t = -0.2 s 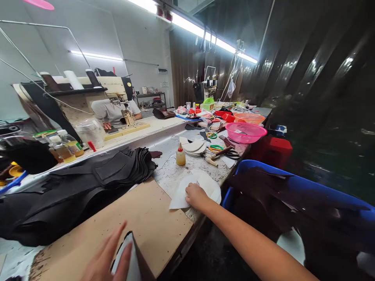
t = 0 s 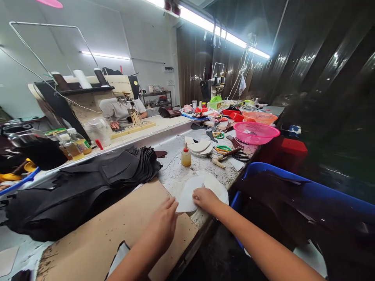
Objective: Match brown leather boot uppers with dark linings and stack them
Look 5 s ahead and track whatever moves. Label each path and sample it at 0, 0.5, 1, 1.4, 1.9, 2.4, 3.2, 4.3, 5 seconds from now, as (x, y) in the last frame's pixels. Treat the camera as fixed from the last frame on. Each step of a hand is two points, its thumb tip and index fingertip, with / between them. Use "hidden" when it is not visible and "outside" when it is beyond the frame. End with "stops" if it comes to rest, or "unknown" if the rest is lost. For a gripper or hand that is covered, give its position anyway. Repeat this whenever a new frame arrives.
brown leather boot upper with pale lining: (119, 260) (119, 260) (119, 260) (119, 260) (119, 260) (119, 260) (119, 260) outside outside
white half-round toe stiffener: (189, 195) (192, 191) (191, 191) (191, 192) (192, 189) (178, 177) (69, 272) (104, 270) outside
left hand: (174, 214)/(179, 205) (190, 214)/(191, 204) (191, 215)/(191, 205) (191, 215)/(190, 205) (194, 218)/(193, 213) (175, 200)/(170, 181) outside outside outside
right hand: (192, 201)/(193, 199) (197, 202)/(195, 205) (194, 200)/(197, 204) (197, 204)/(195, 208) (203, 173)/(202, 175) (191, 172)/(192, 171) (98, 267)/(107, 276) (118, 260)/(129, 263) (139, 276)/(144, 276)

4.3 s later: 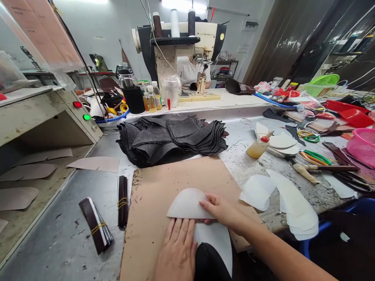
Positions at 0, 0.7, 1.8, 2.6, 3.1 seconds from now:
brown leather boot upper with pale lining: (211, 251) (204, 254) (210, 248) (206, 201) (206, 203)
white half-round toe stiffener: (189, 205) (193, 228) (206, 219) hidden hidden
left hand: (190, 242)/(194, 221) (180, 256)/(179, 232) (207, 228)/(209, 204) (172, 220)/(155, 192) (184, 219)/(167, 196)
right hand: (195, 202)/(198, 209) (204, 223)/(209, 226) (209, 210)/(213, 214) (193, 225)/(183, 225) (190, 225)/(181, 206)

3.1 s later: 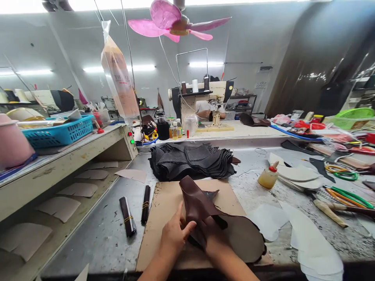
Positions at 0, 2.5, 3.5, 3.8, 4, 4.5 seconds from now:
brown leather boot upper with pale lining: (210, 215) (205, 220) (204, 212) (209, 208) (219, 209) (212, 210)
beige notched heel stiffener: hidden (192, 268) (186, 246) (197, 243) (202, 224) (192, 228)
left hand: (190, 220)/(180, 203) (177, 271)/(185, 262) (181, 211)/(183, 203) (189, 198)/(192, 204) (196, 200)/(197, 205) (191, 209)/(192, 207)
right hand: (195, 230)/(190, 214) (190, 255)/(188, 260) (188, 228)/(185, 222) (195, 225)/(199, 203) (199, 207)/(196, 199) (192, 210)/(189, 201)

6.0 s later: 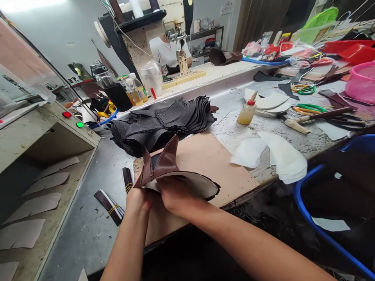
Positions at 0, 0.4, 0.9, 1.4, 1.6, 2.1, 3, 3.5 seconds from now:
brown leather boot upper with pale lining: (171, 172) (185, 169) (169, 166) (166, 175) (162, 179) (159, 181) (168, 149) (175, 146)
left hand: (149, 168)/(149, 162) (173, 167)/(175, 154) (168, 187)/(173, 196) (178, 194)/(184, 209) (185, 201)/(193, 212) (191, 161)/(185, 156) (152, 156)/(161, 147) (151, 159)/(160, 144)

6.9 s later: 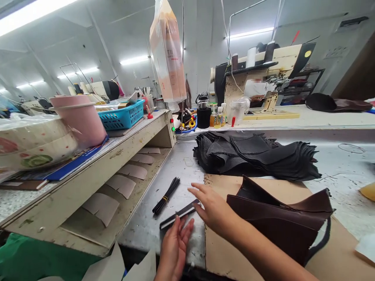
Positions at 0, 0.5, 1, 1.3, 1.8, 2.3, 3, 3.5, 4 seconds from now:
brown leather boot upper with pale lining: (281, 219) (281, 219) (281, 219) (281, 219) (281, 219) (281, 219) (274, 222) (277, 222) (269, 220)
bundle of dark and white strips: (179, 215) (183, 207) stops
single dark leather strip: hidden hidden (224, 222) (228, 222) (244, 234) (273, 267) (234, 197) (235, 197) (237, 209)
left hand: (182, 220)/(181, 219) (169, 208)/(171, 207) (219, 239)/(211, 248) (237, 241)/(235, 269) (243, 250)/(239, 275) (263, 246)/(259, 268) (231, 199)/(220, 189) (237, 200)/(234, 200) (248, 210)/(247, 218)
right hand: (200, 198)/(190, 185) (219, 249)/(207, 245) (221, 239)/(218, 249) (242, 245)/(237, 246) (275, 280)/outside (281, 259)/(264, 258) (246, 196)/(244, 205) (249, 197)/(246, 207) (280, 202)/(277, 202)

